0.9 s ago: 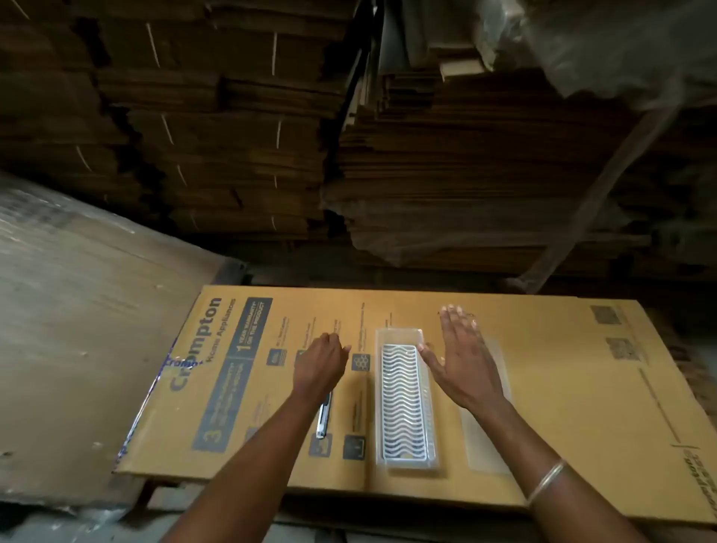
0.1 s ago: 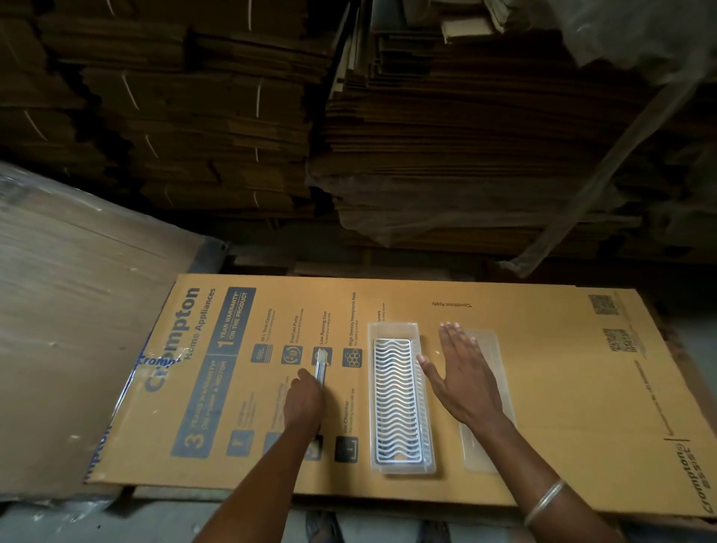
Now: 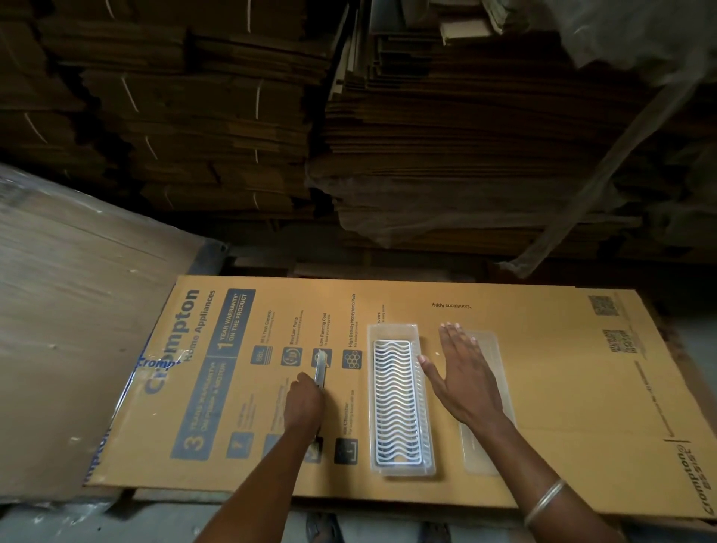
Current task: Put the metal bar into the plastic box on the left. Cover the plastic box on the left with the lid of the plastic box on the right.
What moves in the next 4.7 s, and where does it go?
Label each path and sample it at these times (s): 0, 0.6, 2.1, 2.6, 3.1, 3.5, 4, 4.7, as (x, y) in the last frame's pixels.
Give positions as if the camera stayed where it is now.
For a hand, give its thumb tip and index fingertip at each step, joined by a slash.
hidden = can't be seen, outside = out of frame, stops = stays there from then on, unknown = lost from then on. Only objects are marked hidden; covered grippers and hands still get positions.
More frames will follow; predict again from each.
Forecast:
shiny metal bar: (319, 378) (319, 352) (399, 377) (397, 375) (394, 369) (398, 420) (397, 413) (395, 405)
translucent plastic lid: (486, 404) (486, 404) (486, 404) (486, 404) (486, 404) (481, 396) (404, 395) (398, 397)
left hand: (318, 389)/(310, 386) (319, 358)/(318, 350) (391, 391)/(396, 390) (392, 378)/(388, 378) (390, 372)/(386, 371) (391, 382)/(391, 369) (375, 429)/(370, 423) (375, 415)/(359, 359)
right hand: (424, 357)/(444, 325) (434, 350)/(452, 317) (477, 376)/(495, 359) (467, 407)/(489, 386) (456, 416)/(486, 389) (449, 410)/(482, 373) (371, 416)/(406, 364) (414, 399)/(413, 355)

